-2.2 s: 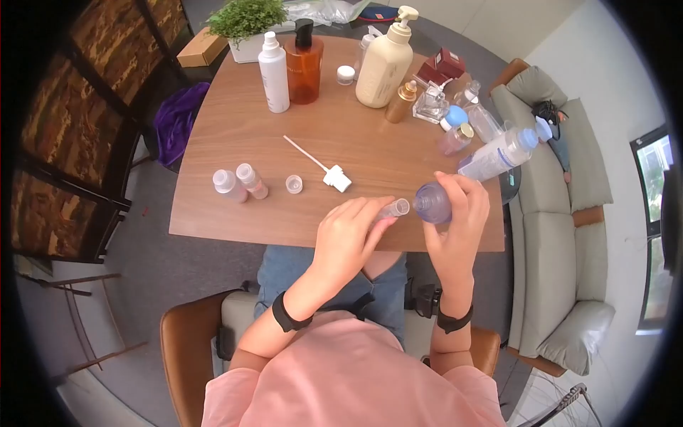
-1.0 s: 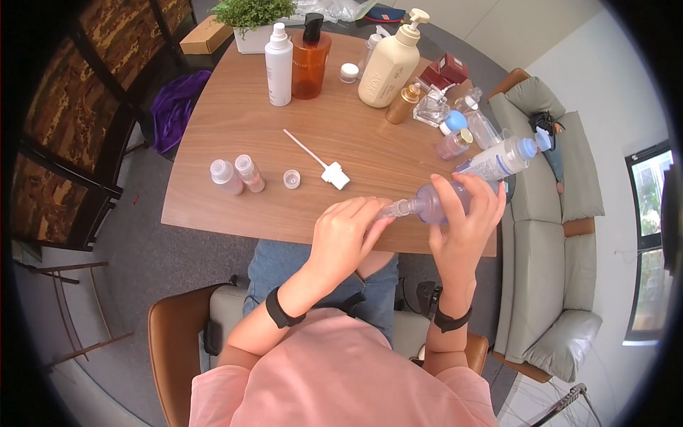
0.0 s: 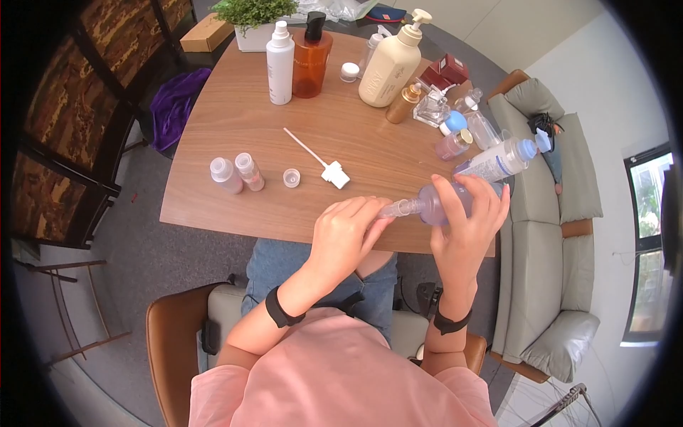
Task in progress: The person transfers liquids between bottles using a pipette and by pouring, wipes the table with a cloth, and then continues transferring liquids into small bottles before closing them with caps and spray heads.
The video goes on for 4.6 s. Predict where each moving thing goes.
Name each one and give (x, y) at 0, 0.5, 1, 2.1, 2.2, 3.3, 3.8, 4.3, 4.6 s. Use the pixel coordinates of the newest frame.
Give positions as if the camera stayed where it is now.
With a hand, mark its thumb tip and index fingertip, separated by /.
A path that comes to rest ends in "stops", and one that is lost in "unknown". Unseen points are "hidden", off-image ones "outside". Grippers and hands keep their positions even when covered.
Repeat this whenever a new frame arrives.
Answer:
translucent purple bottle: (448, 202) (441, 206) (443, 209) (444, 212) (445, 213) (435, 213) (446, 200) (457, 199) (460, 199)
right hand: (443, 212)/(433, 179) (439, 219)/(434, 178) (423, 212)/(449, 183) (424, 216)/(447, 193) (424, 216)/(448, 192) (428, 220)/(445, 183) (436, 205)/(433, 174) (441, 201)/(437, 176) (440, 202)/(437, 176)

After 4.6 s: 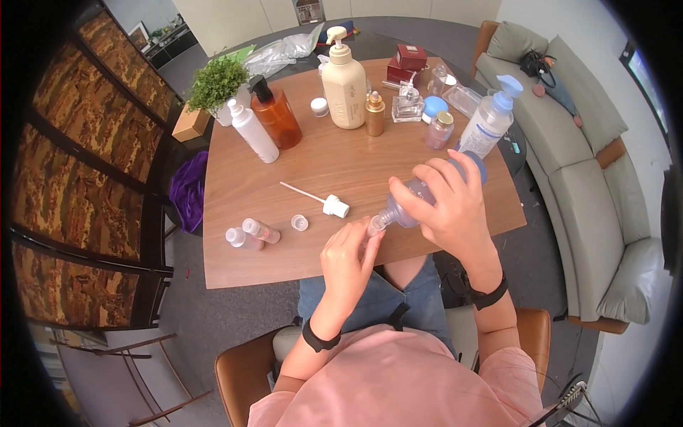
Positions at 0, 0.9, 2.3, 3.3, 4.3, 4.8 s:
translucent purple bottle: (431, 192) (410, 207) hidden (427, 204) (428, 203) hidden
left hand: (379, 233)/(370, 222) (379, 233)/(370, 222) (374, 237)/(359, 206) (245, 243)/(214, 229) (374, 245)/(363, 216) (380, 241)/(365, 218)
right hand: (416, 202)/(395, 182) (413, 217)/(400, 182) unknown

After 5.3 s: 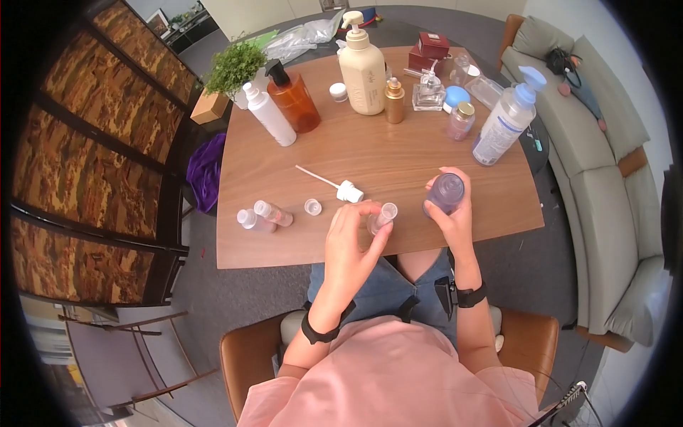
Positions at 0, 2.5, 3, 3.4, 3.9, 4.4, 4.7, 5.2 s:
clear plastic pipette tube: (386, 215) (352, 214) stops
left hand: (387, 228)/(376, 209) (363, 219)/(355, 211) (364, 220)/(358, 210) (363, 220)/(360, 209) (364, 221)/(358, 210) (368, 222)/(356, 211) (367, 222)/(356, 209) (366, 220)/(364, 204)

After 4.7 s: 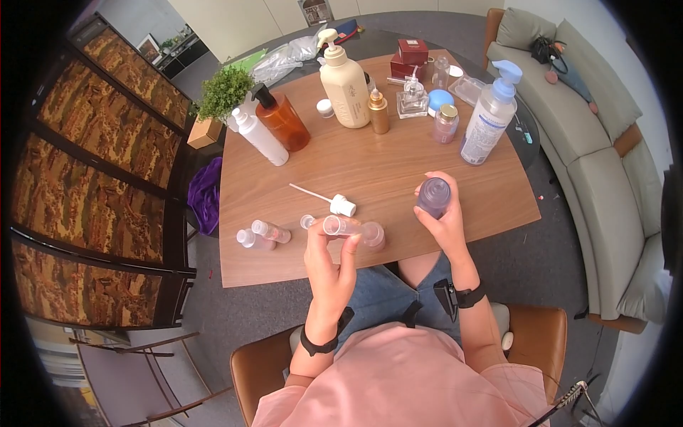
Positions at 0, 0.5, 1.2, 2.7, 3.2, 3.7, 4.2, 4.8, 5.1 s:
clear plastic pipette tube: (343, 226) (343, 224) (343, 224) (360, 226) stops
left hand: (355, 232)/(343, 222) (354, 231)/(350, 216) (356, 230)/(346, 215) (344, 233)/(324, 199) (335, 229)/(329, 223) (334, 237)/(327, 242) (274, 245)/(237, 231) (262, 236)/(240, 227) (262, 244)/(245, 239)

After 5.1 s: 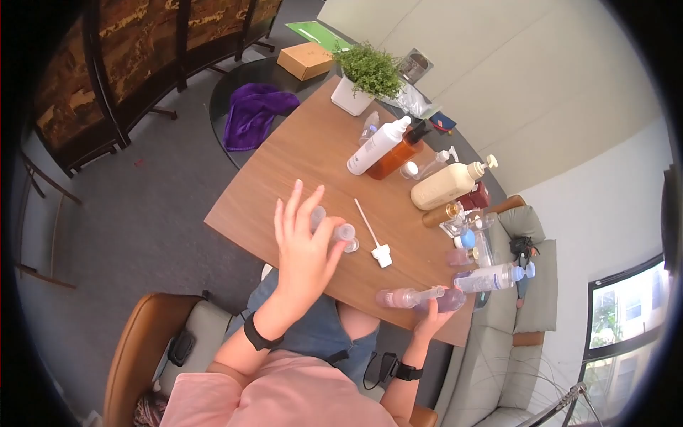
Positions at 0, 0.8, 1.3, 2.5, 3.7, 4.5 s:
small clear pinkish bottle: (337, 236) (347, 292) (337, 297) (356, 289) (362, 297) (394, 317)
small translucent bottle cap: (346, 232) (353, 288) (348, 288) (354, 283) (343, 281) (343, 259)
left hand: (341, 242)/(336, 226) (344, 295)/(351, 272) (348, 290)/(371, 268) (371, 294)/(383, 270) (351, 284)/(345, 276) (376, 293)/(371, 265)
right hand: (431, 295)/(457, 287) (351, 308)/(367, 280) (343, 282)/(345, 257) (357, 300)/(377, 288) (369, 311)/(389, 297) (391, 328)/(407, 309)

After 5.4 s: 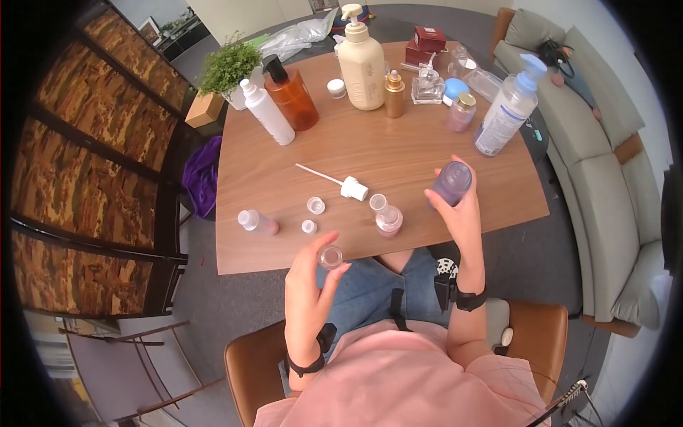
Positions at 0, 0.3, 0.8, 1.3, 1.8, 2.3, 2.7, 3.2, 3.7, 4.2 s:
clear plastic pipette tube: (381, 207) (381, 207) (381, 207) (381, 207) (378, 206) (353, 210) (347, 216) (345, 220) (344, 225) (345, 230)
small clear pinkish bottle: (331, 257) (344, 251) (338, 229) (350, 229) stops
left hand: (343, 264)/(332, 236) (353, 258)/(343, 229) (349, 237)/(337, 205) (362, 225)/(334, 187) (385, 214)/(375, 196) (358, 211)/(339, 191) (355, 219)/(336, 200) (353, 222)/(334, 204) (351, 228)/(330, 208) (352, 235)/(329, 211)
right hand: (428, 193)/(457, 159) (430, 196)/(449, 172) (426, 196)/(445, 174) stops

